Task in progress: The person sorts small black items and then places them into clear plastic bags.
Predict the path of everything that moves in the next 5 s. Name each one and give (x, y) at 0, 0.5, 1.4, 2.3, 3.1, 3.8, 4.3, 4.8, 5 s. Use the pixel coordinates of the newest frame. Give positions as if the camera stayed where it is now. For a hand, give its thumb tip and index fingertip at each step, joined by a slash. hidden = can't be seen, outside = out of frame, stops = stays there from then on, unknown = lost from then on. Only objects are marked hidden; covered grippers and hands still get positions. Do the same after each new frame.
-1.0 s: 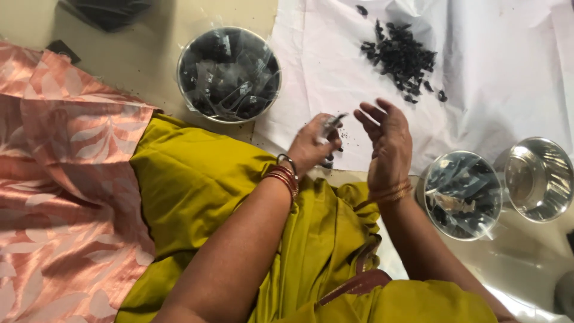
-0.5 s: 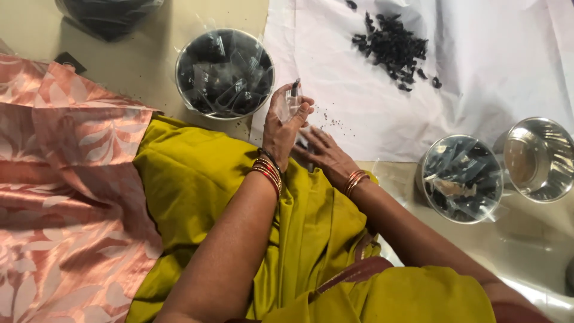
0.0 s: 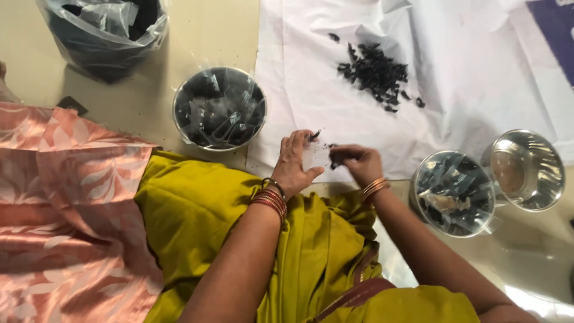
small clear plastic bag: (312, 152) (314, 157) (312, 159) hidden (314, 162) (311, 170) stops
pinch of small black pieces: (335, 159) (330, 148) (324, 141) (324, 141) (342, 150) hidden hidden hidden hidden
left hand: (321, 168)/(312, 132) (312, 171)/(309, 138) (310, 152)/(300, 143) (313, 171)/(319, 164) (306, 169)/(308, 153) (310, 176)/(314, 156) stops
right hand: (341, 160)/(331, 151) (333, 149)/(329, 147) (337, 161)/(333, 143) (321, 166)/(322, 157) (338, 146)/(336, 141) (319, 170)/(317, 165) (318, 161)/(313, 151) (317, 161)/(314, 150) (317, 153)/(316, 140)

